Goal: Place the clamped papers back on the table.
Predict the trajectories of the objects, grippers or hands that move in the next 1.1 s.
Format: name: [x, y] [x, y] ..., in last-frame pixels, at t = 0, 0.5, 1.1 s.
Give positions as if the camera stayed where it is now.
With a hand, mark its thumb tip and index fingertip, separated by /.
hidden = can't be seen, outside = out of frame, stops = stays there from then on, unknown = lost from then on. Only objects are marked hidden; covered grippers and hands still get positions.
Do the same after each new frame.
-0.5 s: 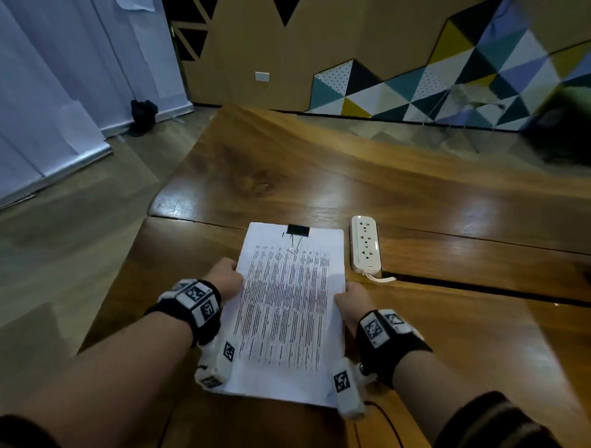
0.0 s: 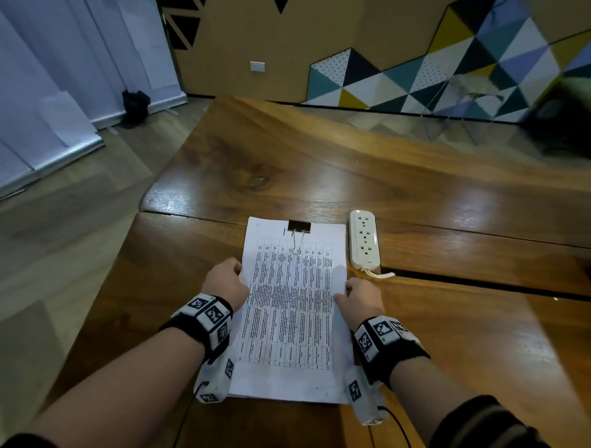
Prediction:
left hand: [241, 286]/[244, 276] [244, 284]/[244, 271] [249, 303]/[243, 279]
right hand: [338, 293]/[341, 295] [338, 296]/[348, 290] [348, 312]/[348, 312]

